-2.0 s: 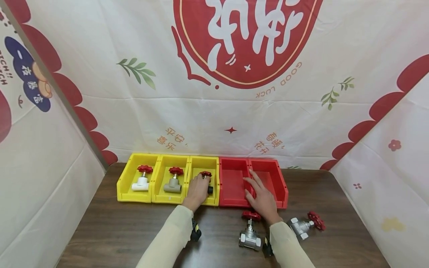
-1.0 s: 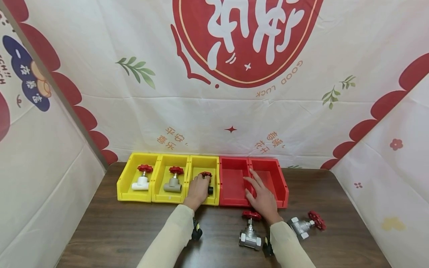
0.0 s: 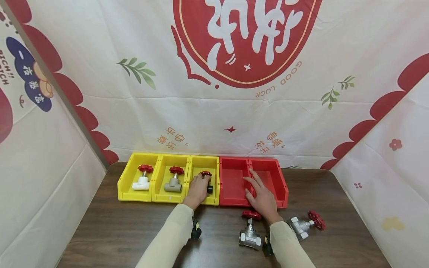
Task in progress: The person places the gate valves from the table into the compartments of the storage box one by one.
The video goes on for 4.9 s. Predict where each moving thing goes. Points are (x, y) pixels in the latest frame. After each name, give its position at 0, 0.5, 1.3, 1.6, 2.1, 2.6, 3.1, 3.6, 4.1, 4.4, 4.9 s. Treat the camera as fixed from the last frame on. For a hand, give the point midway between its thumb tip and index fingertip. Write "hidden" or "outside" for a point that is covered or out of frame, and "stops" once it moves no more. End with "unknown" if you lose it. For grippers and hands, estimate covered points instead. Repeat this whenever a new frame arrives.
left hand: (217, 186) (218, 184) (204, 183) stops
right hand: (251, 185) (252, 184) (252, 185) (251, 185) (251, 185) (251, 186) (251, 186) (250, 187) (255, 212) (256, 224) (254, 234)

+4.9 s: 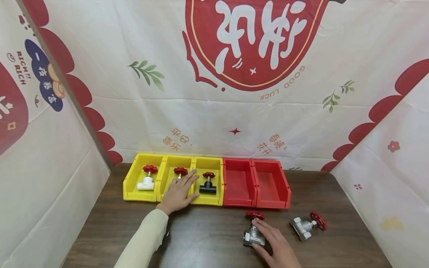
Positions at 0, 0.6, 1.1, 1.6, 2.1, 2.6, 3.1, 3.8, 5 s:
silver valve with red handwheel: (254, 233) (254, 233) (254, 233) (254, 233) (253, 232) (251, 228) (249, 216) (247, 195) (239, 187)
right hand: (258, 233) (255, 235) (252, 237) (252, 238) (251, 237) (251, 233) (248, 221) (246, 202) (238, 192)

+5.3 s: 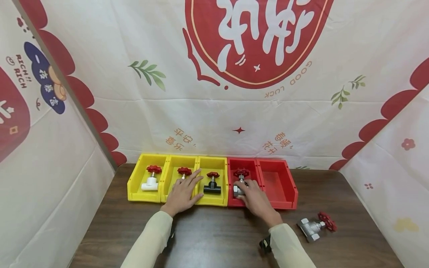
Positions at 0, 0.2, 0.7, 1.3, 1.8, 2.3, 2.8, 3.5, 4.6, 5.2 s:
right hand: (242, 191) (241, 191) (240, 189) (240, 189) (240, 188) (241, 189) (240, 189) (243, 191) (281, 212) (302, 221)

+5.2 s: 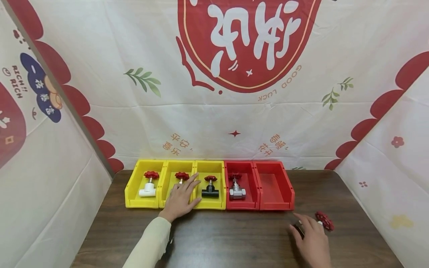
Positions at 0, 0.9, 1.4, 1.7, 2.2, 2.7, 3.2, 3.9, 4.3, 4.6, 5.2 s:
silver valve with red handwheel: (313, 227) (299, 230) (289, 232) (289, 233) (289, 233) (288, 234) (288, 234) (288, 233) (287, 232) (286, 231) (283, 228)
right hand: (299, 221) (289, 230) (282, 233) (283, 232) (292, 235) (290, 234) (287, 233) (287, 233) (287, 233) (287, 233) (284, 229)

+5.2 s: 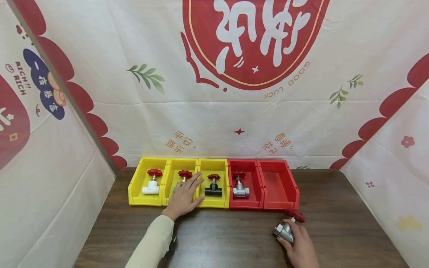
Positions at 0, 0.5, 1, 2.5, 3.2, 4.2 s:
silver valve with red handwheel: (287, 228) (286, 220) (283, 206) (276, 187) stops
right hand: (289, 230) (285, 222) (284, 210) (279, 191) (274, 190) (275, 191)

